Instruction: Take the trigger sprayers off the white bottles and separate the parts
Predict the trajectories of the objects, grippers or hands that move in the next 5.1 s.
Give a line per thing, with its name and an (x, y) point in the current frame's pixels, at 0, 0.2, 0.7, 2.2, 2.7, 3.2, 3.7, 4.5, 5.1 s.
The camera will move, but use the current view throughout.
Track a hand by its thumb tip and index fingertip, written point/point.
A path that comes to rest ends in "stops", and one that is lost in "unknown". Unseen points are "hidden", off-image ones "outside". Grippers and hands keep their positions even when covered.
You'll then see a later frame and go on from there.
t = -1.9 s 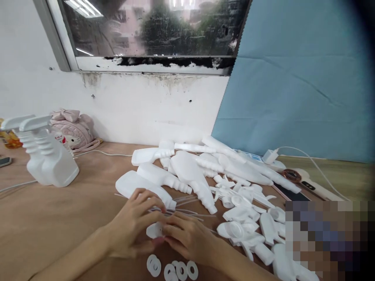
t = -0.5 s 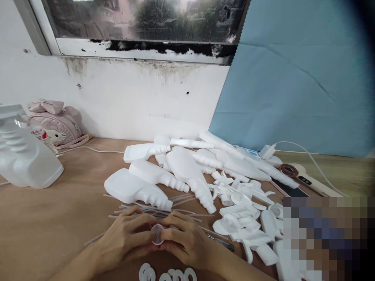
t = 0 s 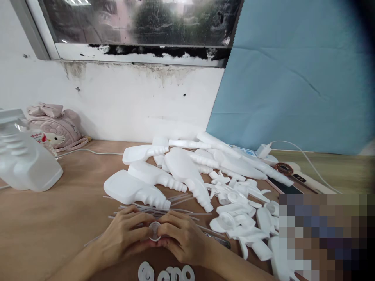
white trigger sprayer: (157, 233) (157, 233) (161, 232) (162, 238) (160, 239) (157, 236) (159, 239) (158, 239) (149, 212)
thin translucent dip tube: hidden hidden hidden (173, 199) (168, 199) (182, 201) (186, 209) (188, 219) (84, 168)
left hand: (153, 242)/(155, 238) (155, 241)/(155, 237) (158, 241)/(160, 234) (154, 247)/(161, 233) (156, 247)/(159, 230) (158, 250)/(163, 225) (165, 258)/(164, 239) (165, 259)/(163, 236) (143, 213)/(143, 204)
right hand: (159, 239)/(158, 240) (160, 241)/(158, 240) (160, 244)/(159, 225) (164, 215)/(164, 217) (158, 225)/(160, 228) (160, 232)/(159, 235) (163, 231)/(159, 237) (157, 232)/(155, 244) (166, 221)/(166, 196)

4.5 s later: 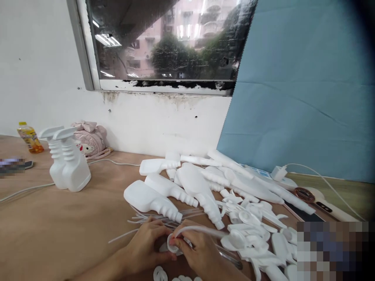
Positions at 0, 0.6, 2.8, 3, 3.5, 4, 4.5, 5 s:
white trigger sprayer: (172, 244) (166, 218) (200, 230) (193, 222) (221, 198) (216, 196) (216, 193) (222, 211)
white plastic bottle: (150, 199) (150, 199) (145, 199) (149, 195) (161, 183) (160, 188) (162, 190) (157, 196)
thin translucent dip tube: (200, 228) (120, 173) hidden hidden hidden hidden hidden hidden
left hand: (179, 262)/(176, 243) (163, 216)/(161, 210) (129, 183)/(128, 188) (129, 181)/(132, 185) (132, 182)/(136, 176) (129, 180)/(132, 183) (138, 187)/(135, 177) (136, 183)/(137, 176)
right hand: (173, 236)/(171, 246) (181, 224)/(180, 205) (202, 240)/(196, 218) (194, 232)/(186, 213) (202, 204)/(210, 188) (204, 199)/(208, 191) (204, 196)/(209, 189) (209, 207)/(214, 211)

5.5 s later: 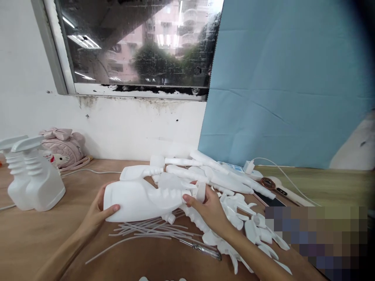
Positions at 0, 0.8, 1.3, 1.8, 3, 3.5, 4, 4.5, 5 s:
white trigger sprayer: (197, 192) (195, 201) (191, 220) (87, 164) (48, 148) (50, 145) stops
white plastic bottle: (139, 201) (130, 204) (110, 234) (91, 209) (61, 186) (63, 183) stops
white trigger sprayer: hidden hidden hidden hidden hidden (221, 223) (223, 248) (199, 230) (158, 246)
white ring gasket: hidden hidden hidden outside outside outside outside outside (150, 248)
left hand: (121, 203)/(117, 183) (97, 213)/(97, 222) (159, 219)/(171, 197) (105, 174)/(99, 169) (70, 184)/(54, 180) (109, 212)/(110, 206) (139, 233)/(147, 233) outside (151, 245)/(153, 248)
right hand: (185, 193)/(187, 188) (191, 183)/(185, 192) (183, 198)/(177, 203) (202, 196)/(191, 207) (179, 215)/(179, 223) (213, 219)/(209, 217) (231, 258)/(211, 237) (199, 239)/(190, 226) (157, 257)/(147, 236)

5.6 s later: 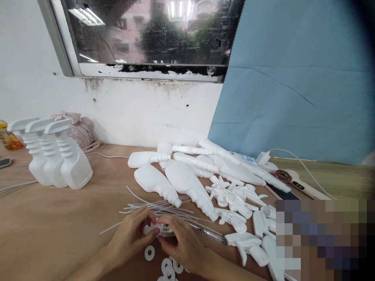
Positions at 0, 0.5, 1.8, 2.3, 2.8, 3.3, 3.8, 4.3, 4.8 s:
thin translucent dip tube: hidden hidden hidden hidden hidden hidden (193, 169) (177, 172) (179, 177)
white ring gasket: (155, 229) (159, 224) (157, 225) (158, 226) (160, 222) (161, 225) (163, 226) (163, 227) hidden
left hand: (158, 228)/(155, 227) (156, 237)/(155, 234) (156, 234)/(155, 232) (156, 235)/(161, 229) (158, 230)/(164, 225) (159, 230)/(163, 223) (162, 232)/(166, 225) (163, 236)/(164, 230) (163, 233)/(164, 225)
right hand: (162, 239)/(155, 224) (163, 238)/(158, 230) (161, 236)/(158, 233) (162, 239)/(160, 226) (181, 215)/(180, 216) (196, 195)/(193, 197) (182, 189)/(181, 192) (162, 211)/(164, 203) (161, 216)/(164, 210)

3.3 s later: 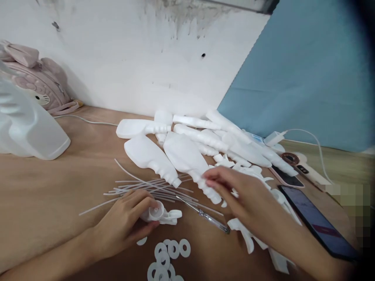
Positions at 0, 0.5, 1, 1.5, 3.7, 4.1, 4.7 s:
white trigger sprayer: (162, 215) (163, 215) (161, 217) (159, 216) hidden hidden (211, 208)
thin translucent dip tube: hidden (222, 148) (188, 151) (187, 156) hidden hidden hidden
left hand: (154, 218)/(159, 210) (157, 222)/(163, 213) (158, 227)/(159, 218) (159, 223)/(160, 213) (139, 153)/(138, 139) (137, 151)/(137, 138) (122, 140)/(124, 139)
right hand: (208, 181)/(204, 183) (197, 178)/(194, 183) (160, 203)/(163, 193) (157, 206)/(162, 198) unknown

